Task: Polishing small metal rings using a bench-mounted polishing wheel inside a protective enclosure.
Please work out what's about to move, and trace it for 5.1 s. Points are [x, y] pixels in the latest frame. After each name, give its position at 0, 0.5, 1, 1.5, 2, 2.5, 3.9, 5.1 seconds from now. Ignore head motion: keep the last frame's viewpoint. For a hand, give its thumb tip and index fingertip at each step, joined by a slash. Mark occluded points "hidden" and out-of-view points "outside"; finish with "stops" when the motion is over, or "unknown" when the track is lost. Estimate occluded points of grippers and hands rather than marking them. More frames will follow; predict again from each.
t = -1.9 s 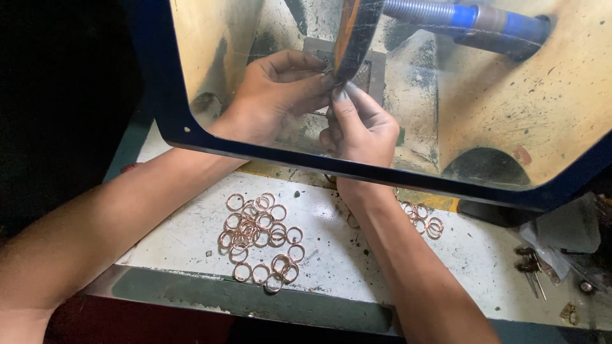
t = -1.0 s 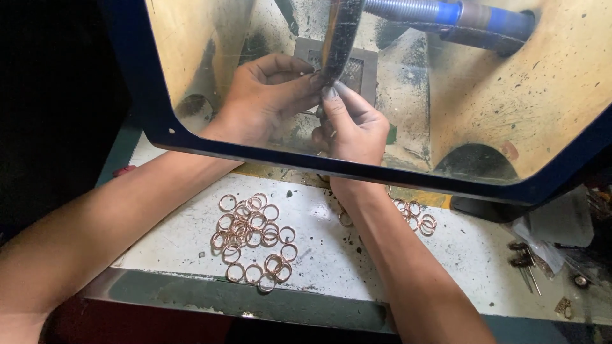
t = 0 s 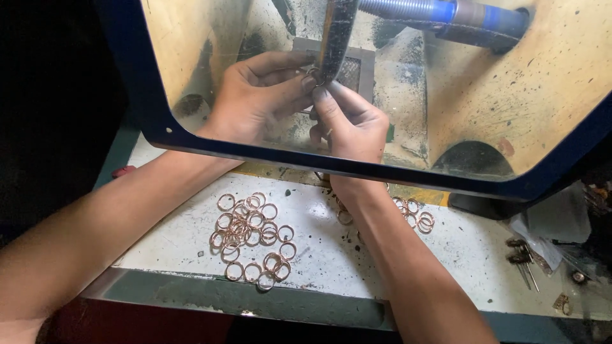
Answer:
left hand: [309, 84]/[309, 61] [314, 85]/[299, 85] [312, 90]/[317, 70] [316, 86]/[307, 79] [303, 91]/[301, 80] [313, 86]/[305, 69] [323, 87]/[296, 72] [317, 81]/[292, 70]
right hand: [319, 91]/[315, 77] [330, 90]/[322, 88] [320, 97]/[320, 83] [330, 89]/[324, 81] [324, 94]/[319, 86] [326, 88]/[328, 83] [328, 91]/[332, 82] [321, 78]/[322, 74]

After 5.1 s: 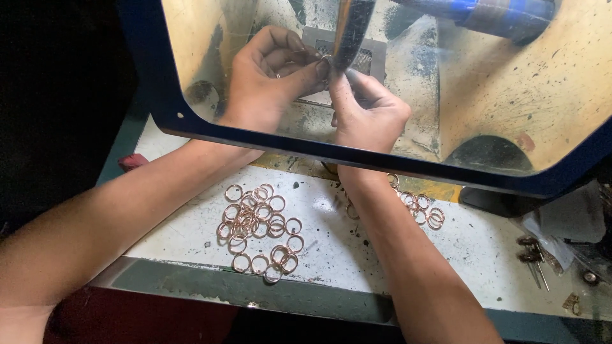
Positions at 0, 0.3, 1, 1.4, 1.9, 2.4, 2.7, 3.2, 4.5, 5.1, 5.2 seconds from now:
small rose-gold metal ring: [327, 65] [332, 63] [341, 73] [334, 70] [332, 61] [339, 70] [336, 69] [338, 70] [343, 76] stops
left hand: [329, 68]/[303, 56] [332, 69]/[303, 46] [341, 74]/[314, 44] [334, 70]/[307, 42] [336, 65]/[305, 24] [342, 71]/[310, 42] [338, 71]/[302, 42] [334, 68]/[296, 49] [337, 77]/[306, 61] [336, 82]/[300, 51] [342, 77]/[302, 47]
right hand: [332, 65]/[333, 61] [335, 72]/[343, 58] [342, 77]/[338, 77] [338, 72]/[335, 69] [337, 72]/[341, 57] [340, 76]/[340, 73] [339, 73]/[341, 64] [340, 75]/[341, 67] [342, 83]/[349, 69] stops

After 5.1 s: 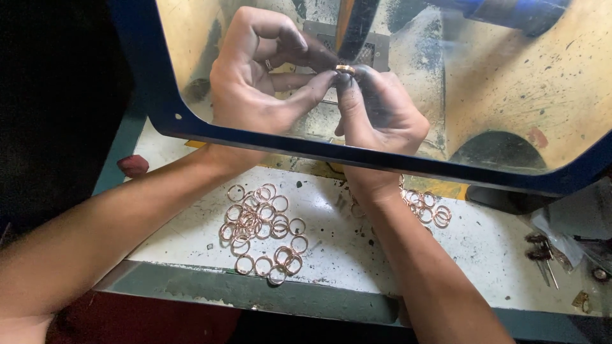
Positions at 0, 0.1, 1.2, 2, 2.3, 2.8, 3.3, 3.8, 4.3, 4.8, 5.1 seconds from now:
small rose-gold metal ring: [344, 71] [345, 66] [331, 51] [338, 65] [327, 55] [335, 61] [337, 65] [327, 56] [339, 65] [335, 67] [328, 60]
left hand: [336, 76]/[298, 44] [342, 71]/[301, 40] [336, 52]/[297, 22] [342, 63]/[300, 42] [329, 58]/[293, 40] [334, 62]/[307, 36] [339, 64]/[303, 39] [329, 58]/[296, 33] [332, 64]/[330, 66] [336, 67]/[335, 57] [323, 65]/[326, 51]
right hand: [344, 80]/[351, 64] [347, 77]/[349, 61] [331, 65]/[340, 50] [339, 66]/[339, 61] [331, 57]/[330, 55] [340, 72]/[342, 60] [341, 71]/[341, 66] [332, 61]/[332, 56] [343, 73]/[350, 64] [340, 68]/[344, 62] [335, 62]/[339, 58]

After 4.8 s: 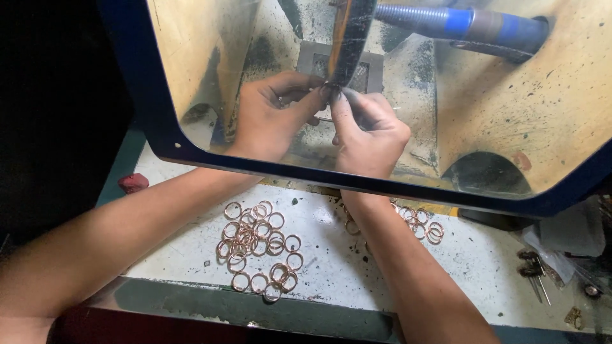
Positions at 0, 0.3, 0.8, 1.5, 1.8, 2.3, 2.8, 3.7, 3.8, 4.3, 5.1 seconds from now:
left hand: [331, 91]/[330, 80] [318, 88]/[321, 75] [324, 94]/[323, 89] [322, 82]/[325, 79] [324, 89]/[323, 80] [329, 92]/[312, 80] [334, 89]/[300, 74] [326, 90]/[305, 63] [324, 90]/[304, 61] [327, 86]/[300, 65] [323, 89]/[304, 70]

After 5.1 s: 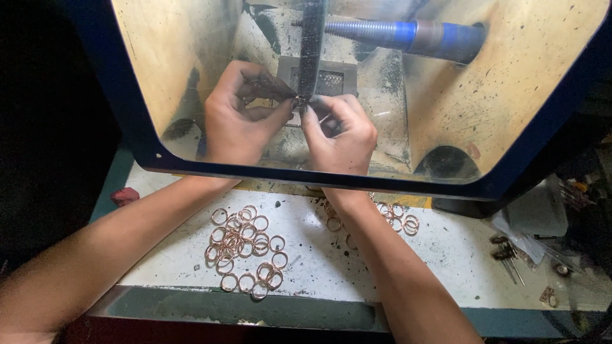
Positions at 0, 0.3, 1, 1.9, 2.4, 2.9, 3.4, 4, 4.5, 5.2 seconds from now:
left hand: [293, 100]/[273, 84] [296, 97]/[269, 83] [295, 97]/[269, 78] [294, 96]/[268, 80] [297, 102]/[277, 82] [297, 96]/[265, 82] [300, 108]/[277, 91] [287, 95]/[281, 82] [283, 104]/[271, 107] [285, 104]/[278, 101]
right hand: [309, 107]/[308, 102] [304, 106]/[303, 102] [301, 102]/[300, 97] [301, 100]/[303, 94] [308, 111]/[305, 101] [301, 97]/[302, 96] [309, 104]/[309, 96] [296, 104]/[296, 88] [304, 104]/[300, 101] [303, 108]/[302, 100]

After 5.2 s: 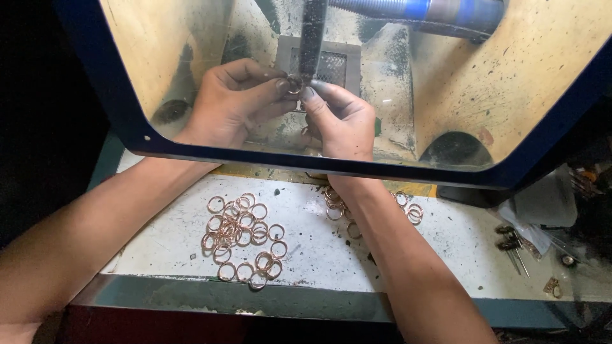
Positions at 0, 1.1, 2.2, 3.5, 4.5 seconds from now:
left hand: [285, 87]/[278, 83] [284, 98]/[284, 67] [280, 91]/[285, 82] [278, 80]/[276, 79] [295, 73]/[283, 76]
right hand: [304, 91]/[303, 82] [295, 100]/[295, 85] [293, 95]/[294, 79] [300, 89]/[296, 80] [307, 80]/[301, 71]

